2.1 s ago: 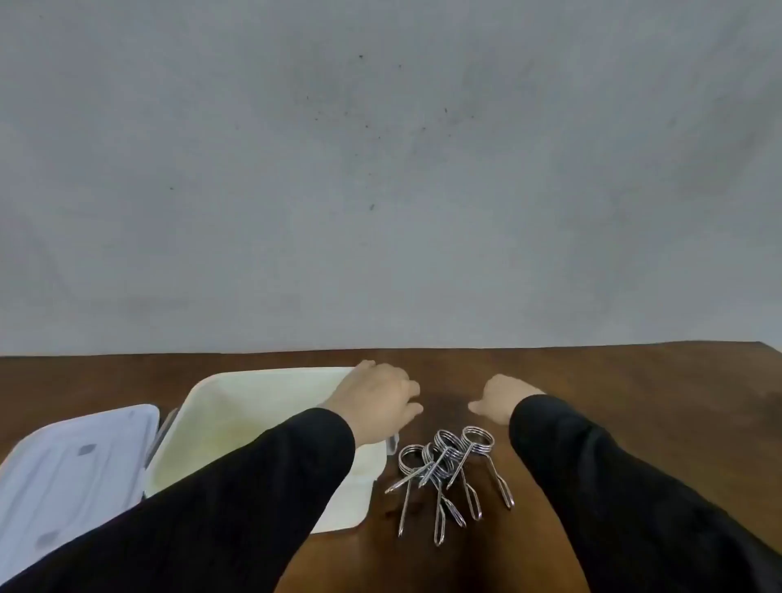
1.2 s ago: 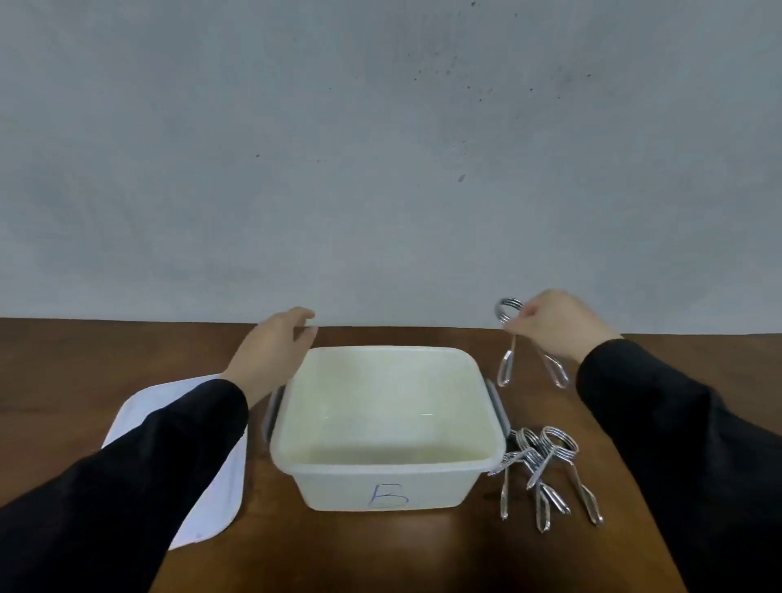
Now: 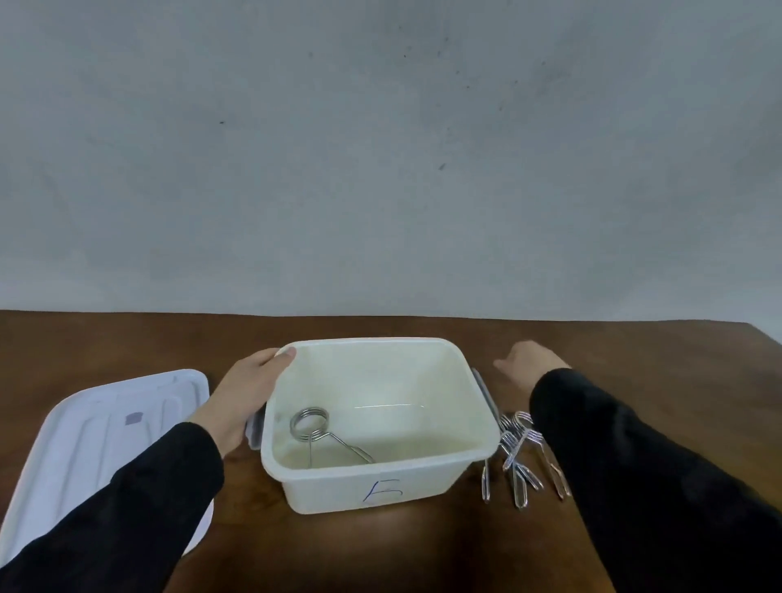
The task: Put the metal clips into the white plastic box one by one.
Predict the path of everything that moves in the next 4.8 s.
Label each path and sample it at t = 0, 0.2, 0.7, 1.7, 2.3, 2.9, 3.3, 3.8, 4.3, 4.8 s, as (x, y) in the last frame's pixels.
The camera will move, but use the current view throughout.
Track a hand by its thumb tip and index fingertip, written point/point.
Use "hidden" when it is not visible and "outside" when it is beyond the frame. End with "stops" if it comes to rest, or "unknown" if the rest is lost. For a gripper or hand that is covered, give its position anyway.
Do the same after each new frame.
metal spring clip: (532, 443) (531, 442) (530, 398) (311, 431) (320, 429) stops
metal spring clip: (510, 444) (510, 444) (510, 444) (510, 444) (510, 444) (510, 444) (515, 453) (511, 451) (514, 453) (539, 419)
left hand: (293, 348)/(304, 369) (292, 349)/(302, 368) (291, 352)/(303, 366) (285, 345)/(297, 347) (287, 347)/(301, 357) (292, 350)/(304, 363) (294, 351)/(307, 365) (294, 352)/(307, 368) (291, 351)/(303, 359) (290, 349)/(303, 356)
right hand: (497, 361)/(513, 371) (517, 419)/(541, 429) (520, 390)/(535, 393) (295, 423)/(302, 413) (318, 340)/(342, 357) (515, 438)/(536, 446) (494, 429)/(517, 442) (493, 425)/(506, 435) (499, 425)/(510, 430) (530, 395)/(534, 405)

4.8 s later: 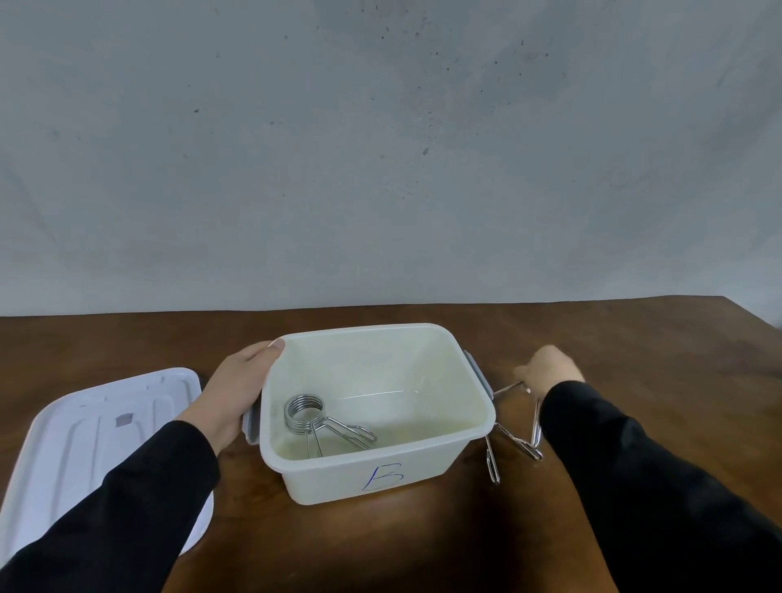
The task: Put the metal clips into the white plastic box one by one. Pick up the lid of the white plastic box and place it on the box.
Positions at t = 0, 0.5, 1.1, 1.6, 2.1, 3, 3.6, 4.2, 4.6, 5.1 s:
metal spring clip: (530, 397) (410, 375) (404, 414) stops
metal spring clip: (494, 437) (494, 437) (494, 437) (494, 437) (501, 398) (396, 404) stops
pale lavender plastic lid: (103, 459) (103, 459) (103, 459) (103, 459) (103, 459) (103, 459) (103, 459) (103, 459) (124, 400) (367, 322)
left hand: (282, 341)/(295, 347) (280, 342)/(296, 348) (278, 339)/(293, 342) (283, 343)/(297, 352) (280, 347)/(296, 355) (278, 344)/(291, 349) (240, 340)/(260, 351) (224, 507)/(206, 501) (117, 405)/(129, 408) (226, 261)/(243, 288)
right hand: (521, 375)/(526, 384) (405, 352)/(410, 360) (389, 389)/(395, 389) (484, 406)/(487, 408) (491, 391)/(500, 399) (390, 408)/(404, 391) (379, 333)/(408, 351) (284, 412)/(312, 440) (296, 378)/(296, 375) (468, 306)/(461, 291)

